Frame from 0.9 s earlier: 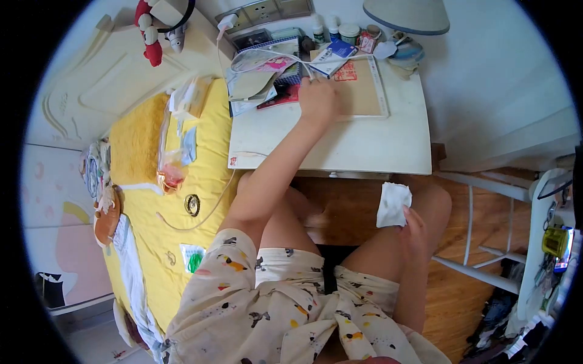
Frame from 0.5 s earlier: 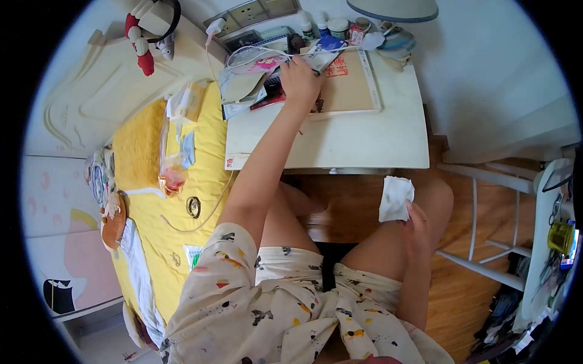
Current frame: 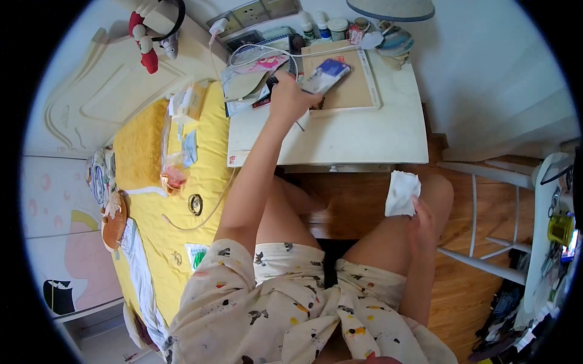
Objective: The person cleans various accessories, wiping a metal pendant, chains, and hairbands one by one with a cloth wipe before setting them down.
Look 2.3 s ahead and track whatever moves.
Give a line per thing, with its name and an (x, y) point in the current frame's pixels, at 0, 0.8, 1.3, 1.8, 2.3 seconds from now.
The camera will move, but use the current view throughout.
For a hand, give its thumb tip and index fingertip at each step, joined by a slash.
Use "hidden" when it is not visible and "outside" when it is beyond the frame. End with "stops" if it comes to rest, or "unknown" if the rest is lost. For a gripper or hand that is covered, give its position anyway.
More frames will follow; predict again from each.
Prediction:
blue and white medicine box: (325, 76) (348, 146) stops
white cloth wipe: (403, 193) (387, 183) (326, 195) (287, 182) (296, 159)
left hand: (321, 97)/(291, 81) (329, 170)/(309, 143) (313, 196)/(320, 189) (280, 181)/(282, 183) (289, 159)/(291, 159)
right hand: (417, 200)/(410, 196) (402, 190)/(397, 184) (341, 200)/(338, 194) (375, 164)/(388, 113) (375, 158)/(381, 114)

